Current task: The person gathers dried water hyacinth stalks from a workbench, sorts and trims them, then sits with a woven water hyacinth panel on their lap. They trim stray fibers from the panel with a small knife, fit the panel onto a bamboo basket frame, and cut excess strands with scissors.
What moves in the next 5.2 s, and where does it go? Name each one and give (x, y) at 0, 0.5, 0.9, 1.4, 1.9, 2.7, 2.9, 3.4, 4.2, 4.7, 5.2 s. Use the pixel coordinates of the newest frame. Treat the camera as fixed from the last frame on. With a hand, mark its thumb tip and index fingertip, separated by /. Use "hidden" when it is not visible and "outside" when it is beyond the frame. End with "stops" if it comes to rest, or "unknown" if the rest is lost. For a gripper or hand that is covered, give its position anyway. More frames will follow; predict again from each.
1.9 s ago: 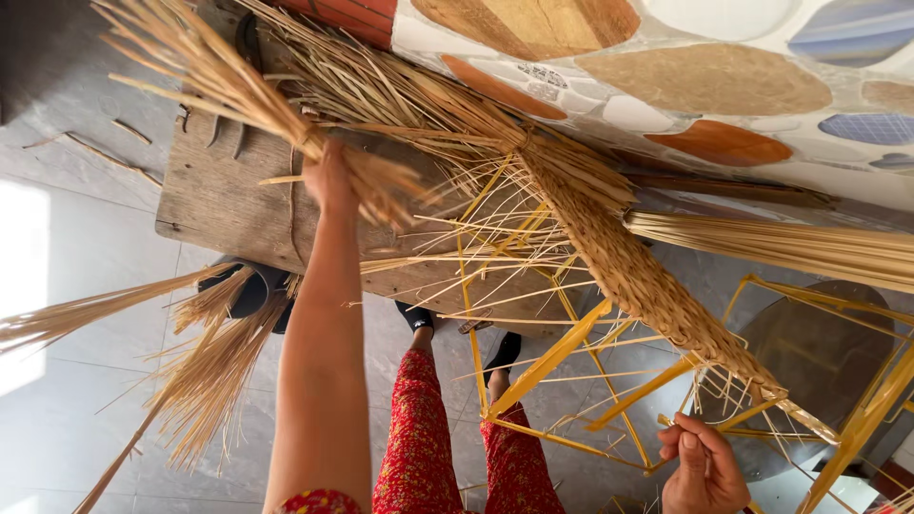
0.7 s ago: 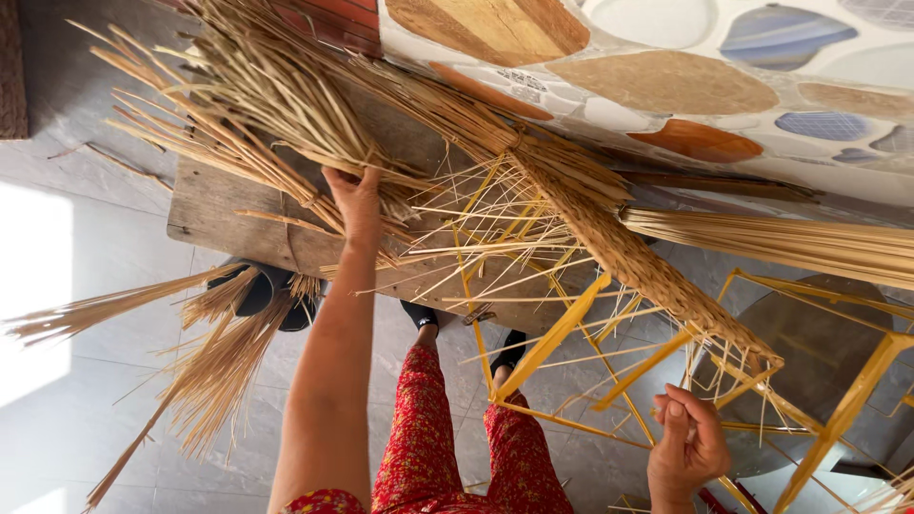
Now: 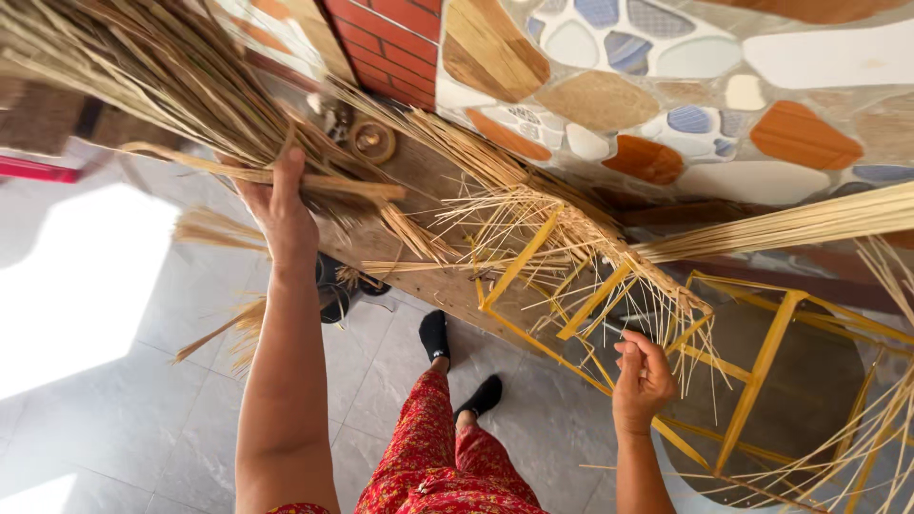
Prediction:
thick bundle of pale water hyacinth stalks: (207, 107) (552, 302) (673, 407) outside outside (708, 503) outside outside outside outside outside
small handful of water hyacinth stalks: hidden hidden hidden (811, 491) outside (832, 511) outside outside outside (841, 499) outside
left hand: (291, 153)/(235, 128) (549, 407)/(486, 291) (618, 484)/(575, 361) outside/(710, 495) outside/(691, 513) outside/(693, 464) outside/(692, 483) outside/(719, 506) outside outside outside
right hand: (629, 344)/(628, 334) (643, 398)/(636, 358) (630, 480)/(627, 412) (761, 497)/(736, 476) outside outside/(751, 508) outside outside outside outside outside

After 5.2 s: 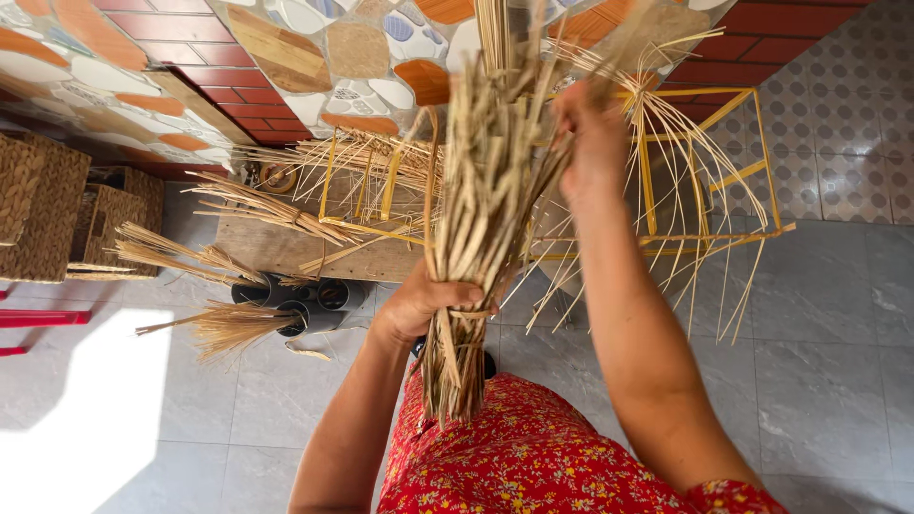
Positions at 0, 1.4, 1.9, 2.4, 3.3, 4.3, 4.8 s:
thick bundle of pale water hyacinth stalks: (478, 228) (54, 116) (204, 71) hidden hidden hidden hidden
small handful of water hyacinth stalks: (586, 100) (533, 129) (545, 140) (626, 220) (898, 254) outside outside
left hand: (477, 293)/(486, 242) (121, 131)/(91, 127) (247, 96)/(242, 82) (554, 272)/(550, 288) (859, 319)/(860, 322) outside outside
right hand: (587, 73)/(571, 90) (521, 132)/(513, 133) (533, 139)/(523, 135) (621, 213)/(607, 207) (902, 443)/(867, 408) outside outside

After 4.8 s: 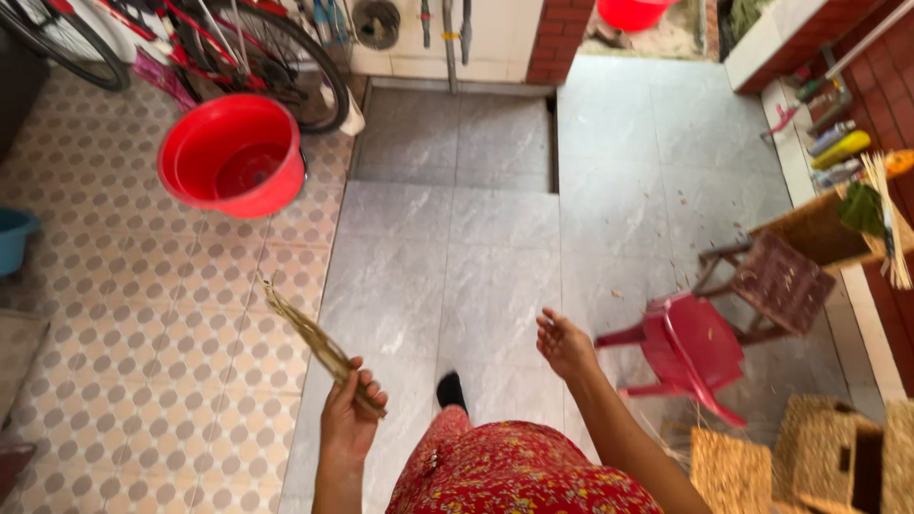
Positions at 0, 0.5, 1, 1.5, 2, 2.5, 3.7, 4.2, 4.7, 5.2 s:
small handful of water hyacinth stalks: (323, 347) (506, 125) outside outside outside outside outside outside outside outside
left hand: (351, 370)/(359, 362) (504, 157)/(516, 169) (446, 22)/(458, 33) outside outside outside outside outside outside outside
right hand: (553, 303)/(541, 301) (556, 147)/(532, 152) outside outside outside outside outside outside outside outside

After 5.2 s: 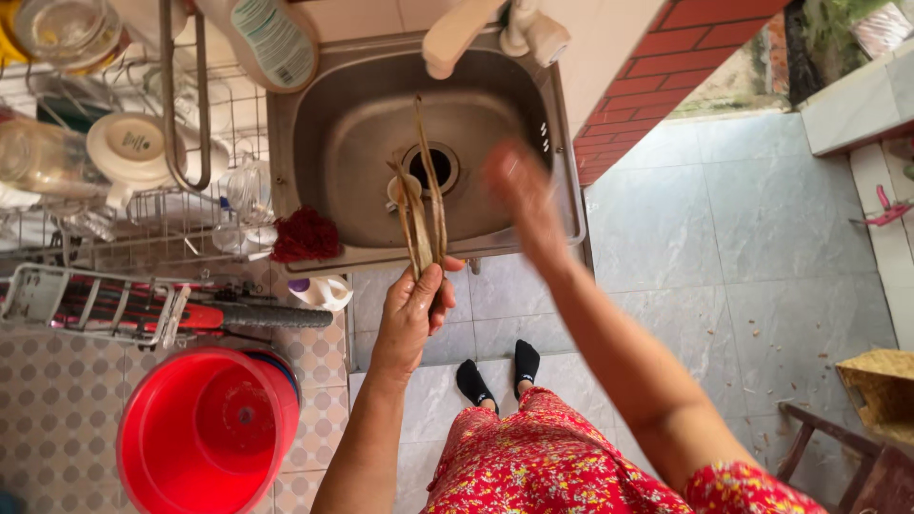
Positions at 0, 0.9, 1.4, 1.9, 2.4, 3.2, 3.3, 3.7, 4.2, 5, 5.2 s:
small handful of water hyacinth stalks: (424, 221) (460, 276) (566, 333) (868, 419) outside outside outside outside outside outside outside
left hand: (432, 269)/(454, 274) (426, 343)/(433, 357) (567, 349)/(565, 358) (801, 433)/(787, 448) (883, 429)/(873, 439) outside (909, 382)/(913, 356) (893, 360)/(902, 380) outside outside outside
right hand: (506, 164)/(492, 150) (680, 308)/(657, 290) (732, 451)/(719, 442) (871, 424)/(841, 397) outside outside outside outside outside outside outside

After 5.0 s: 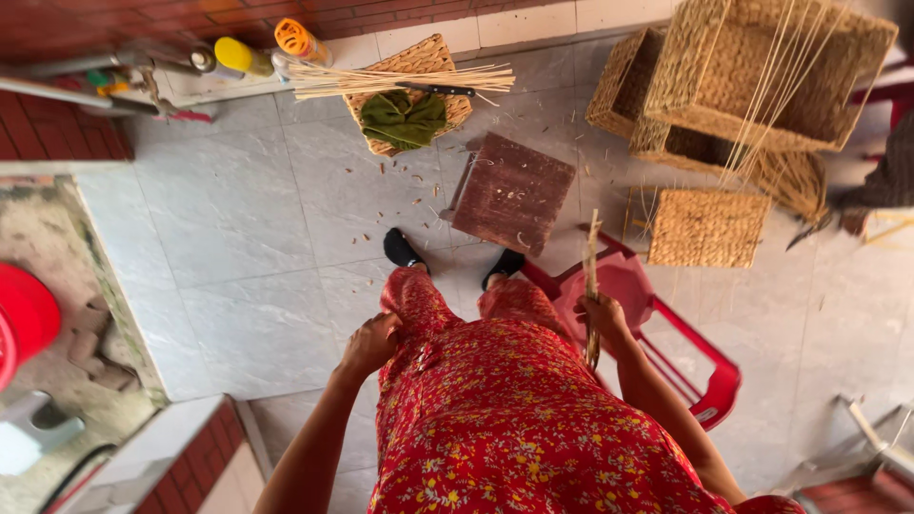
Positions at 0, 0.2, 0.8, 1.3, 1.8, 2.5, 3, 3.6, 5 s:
small handful of water hyacinth stalks: (593, 288) (618, 261) (627, 298) (676, 285) (620, 160) (606, 143) (628, 140) (625, 136) (517, 266)
dark brown wooden stool: (511, 194) (511, 194) (511, 194) (511, 194) (511, 194) (512, 198) (495, 197) (498, 203) (498, 226)
left hand: (400, 329)/(401, 320) (436, 336)/(435, 332) (422, 358)/(441, 340) (497, 387)/(512, 402) (490, 306)/(483, 303) (509, 234)/(507, 230) (489, 222)/(472, 216) (492, 203)/(462, 207) (485, 268)/(497, 262)
right hand: (574, 285)/(567, 291) (598, 251)/(591, 259) (602, 304)/(608, 314) (677, 305)/(689, 316) (620, 171)/(631, 168) (622, 146)/(624, 145) (627, 149)/(633, 149) (622, 150)/(623, 148) (557, 259)/(548, 248)

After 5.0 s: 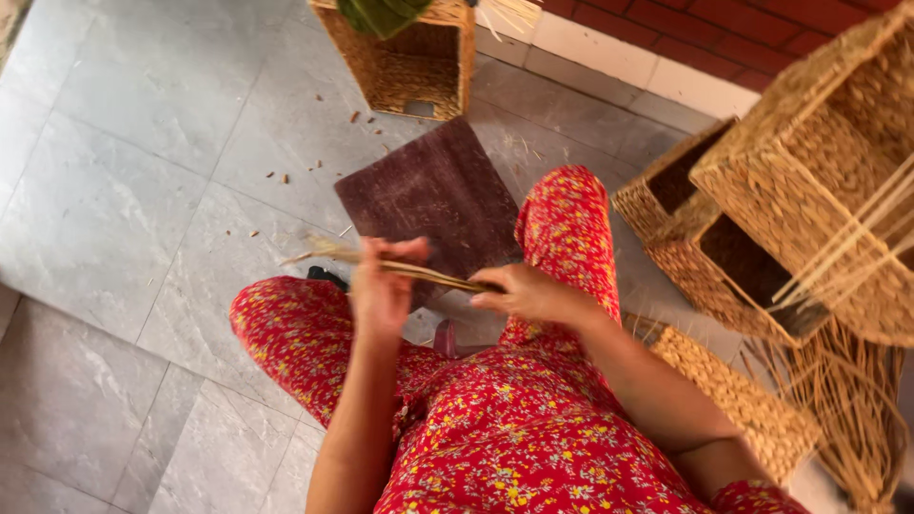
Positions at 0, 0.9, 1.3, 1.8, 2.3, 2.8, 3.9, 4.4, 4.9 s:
small handful of water hyacinth stalks: (414, 271) (295, 328) (310, 321) (299, 335) (312, 326) (321, 312) (316, 309) (313, 314) (318, 309)
single thin bamboo stick: hidden hidden hidden hidden (590, 194) outside hidden hidden hidden
bunch of thin bamboo sticks: (850, 254) (850, 254) (850, 254) (850, 254) (850, 254) (850, 254) hidden (863, 162) (863, 162)
left hand: (362, 235)/(387, 242) (231, 295)/(264, 297) (255, 283)/(288, 283) (244, 306)/(277, 309) (259, 284)/(297, 277) (273, 265)/(310, 262) (276, 264)/(311, 259) (276, 274)/(309, 268) (288, 278)/(319, 268)
right hand: (478, 300)/(478, 285) (664, 348)/(686, 325) (620, 343)/(615, 332) (591, 307)/(623, 277) (628, 262)/(617, 270) outside unknown

